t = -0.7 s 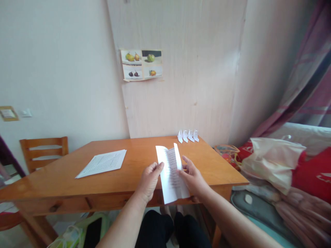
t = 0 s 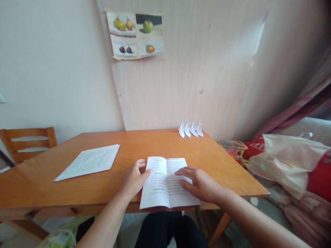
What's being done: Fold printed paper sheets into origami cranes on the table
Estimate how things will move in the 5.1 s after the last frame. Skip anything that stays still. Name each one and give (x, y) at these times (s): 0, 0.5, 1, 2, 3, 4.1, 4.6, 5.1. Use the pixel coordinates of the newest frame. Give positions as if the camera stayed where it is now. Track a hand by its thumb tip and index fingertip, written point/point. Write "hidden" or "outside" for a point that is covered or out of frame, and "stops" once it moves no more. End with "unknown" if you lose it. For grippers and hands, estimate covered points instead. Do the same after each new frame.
folded printed paper sheet: (168, 182) (167, 185) (170, 173) (169, 160) (172, 160) (171, 162) (169, 163) (168, 163)
left hand: (150, 169)/(147, 162) (156, 176)/(165, 173) (164, 170)/(170, 168) (147, 137)/(151, 142) (171, 167)/(172, 161) (171, 171)/(172, 163) stops
right hand: (182, 183)/(174, 175) (184, 218)/(172, 180) (186, 192)/(175, 174) (180, 154)/(181, 149) (178, 163)/(179, 164) (180, 164)/(178, 162) stops

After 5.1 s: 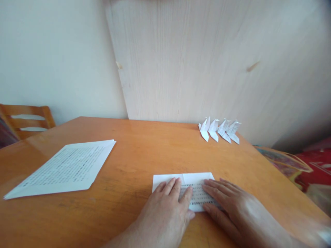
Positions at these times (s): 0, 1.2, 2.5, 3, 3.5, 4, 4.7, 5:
left hand: (194, 212)/(192, 189) (189, 213)/(191, 192) (193, 214)/(191, 192) (199, 231)/(193, 190) outside/(197, 194) outside/(198, 199) outside/(200, 198) outside/(198, 197)
right hand: (210, 206)/(203, 191) (208, 207)/(203, 193) (209, 207)/(203, 190) outside/(207, 189) outside/(208, 190) outside/(208, 190) outside/(206, 203) outside/(200, 208)

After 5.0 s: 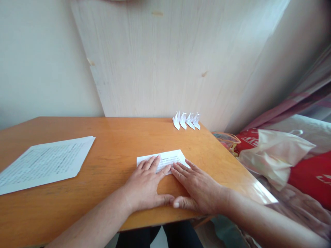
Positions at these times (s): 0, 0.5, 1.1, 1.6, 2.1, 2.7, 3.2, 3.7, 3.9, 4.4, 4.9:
right hand: (175, 210)/(170, 169) (186, 209)/(181, 170) (175, 162)/(168, 158) (164, 159)/(162, 158) stops

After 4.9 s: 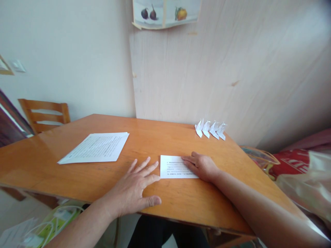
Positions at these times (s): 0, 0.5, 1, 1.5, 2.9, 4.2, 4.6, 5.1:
folded printed paper sheet: (180, 167) (179, 167) (183, 167) (182, 171) (202, 238) (193, 246) outside (192, 237)
left hand: (160, 203)/(161, 179) (172, 168)/(175, 161) (171, 170)/(173, 161) (170, 175)/(173, 165) (202, 235)/(190, 241) (189, 227)/(180, 235) (189, 224)/(187, 232) (167, 217)/(169, 225)
right hand: (186, 162)/(182, 159) (186, 162)/(181, 158) (193, 157)/(187, 154) (195, 178)/(190, 166) (213, 229)/(209, 232) (208, 233)/(207, 232) (201, 226)/(204, 231) (218, 221)/(218, 226)

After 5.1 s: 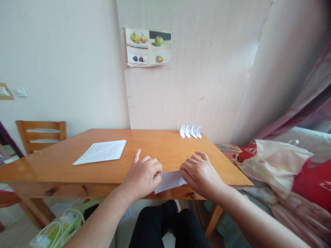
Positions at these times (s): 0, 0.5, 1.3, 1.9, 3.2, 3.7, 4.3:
folded printed paper sheet: (170, 180) (180, 169) (175, 157) (168, 150) (170, 154) (168, 155) (167, 157)
left hand: (157, 174)/(158, 178) (148, 159)/(148, 162) (155, 135)/(165, 147) (160, 142)/(160, 142) (156, 145)/(154, 141) (162, 148)/(164, 146) (162, 149)/(164, 151)
right hand: (183, 170)/(184, 175) (192, 161)/(190, 164) (182, 150)/(182, 153) (179, 143)/(180, 148) (180, 148)/(180, 148) (180, 147)/(180, 141) (179, 147)/(178, 143)

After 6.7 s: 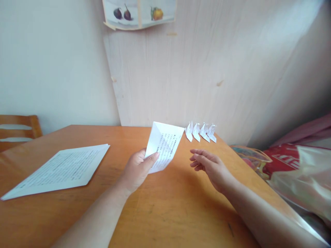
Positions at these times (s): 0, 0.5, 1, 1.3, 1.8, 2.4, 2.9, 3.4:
folded printed paper sheet: (163, 147) (166, 159) (174, 191) (173, 189) (175, 190) (172, 193) (169, 193) (169, 194)
left hand: (159, 153)/(163, 151) (163, 155)/(165, 152) (163, 164)/(164, 158) (171, 182)/(174, 172) (171, 182)/(173, 179) (168, 181)/(173, 178) (165, 181)/(172, 175) (165, 181)/(171, 176)
right hand: (194, 155)/(191, 153) (183, 173)/(185, 174) (190, 176)/(186, 175) (188, 169)/(187, 166) (188, 172)/(192, 174) (184, 188)/(182, 193) (181, 200)/(178, 200) (182, 203)/(177, 200)

